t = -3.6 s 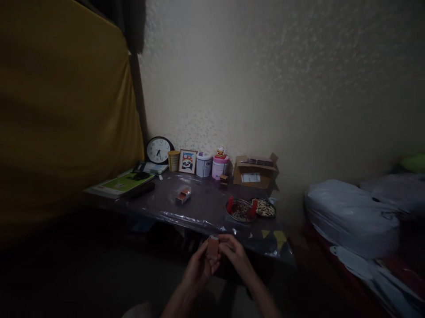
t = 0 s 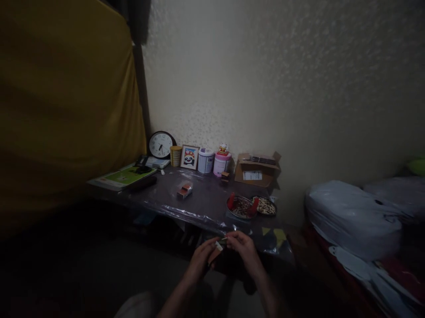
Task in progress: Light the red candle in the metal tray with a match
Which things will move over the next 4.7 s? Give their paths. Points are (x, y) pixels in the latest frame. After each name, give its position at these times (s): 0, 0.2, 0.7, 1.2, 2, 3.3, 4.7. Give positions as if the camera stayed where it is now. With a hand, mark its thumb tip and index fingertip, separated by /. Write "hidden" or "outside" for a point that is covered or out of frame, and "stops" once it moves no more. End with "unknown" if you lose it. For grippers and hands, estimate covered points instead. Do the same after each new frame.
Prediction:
small brown matchbox: (215, 252) (213, 250) (208, 249) (207, 250) (212, 243) (221, 236) (193, 255)
wooden matchstick: (224, 238) (226, 238) (217, 243) (218, 240) (221, 235) (232, 229) (250, 208)
left hand: (217, 244)/(220, 240) (214, 241)/(217, 237) (209, 239)/(211, 240) unknown
right hand: (228, 237)/(227, 238) (231, 235)/(228, 237) (220, 242)/(220, 242) (211, 257)/(211, 255) (226, 237)/(225, 235) (237, 232)/(233, 231) (257, 211)/(253, 210)

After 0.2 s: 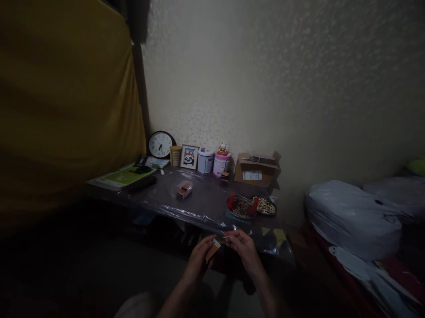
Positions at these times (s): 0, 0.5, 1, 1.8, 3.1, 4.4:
small brown matchbox: (212, 250) (208, 249) (207, 250) (211, 243) (221, 236) (193, 255)
wooden matchstick: (225, 238) (216, 243) (218, 240) (220, 235) (232, 229) (250, 208)
right hand: (230, 235)/(228, 236) (220, 242)/(220, 242) (211, 257)/(210, 255) (226, 237)/(225, 235) (237, 232)/(233, 231) (257, 210)/(252, 210)

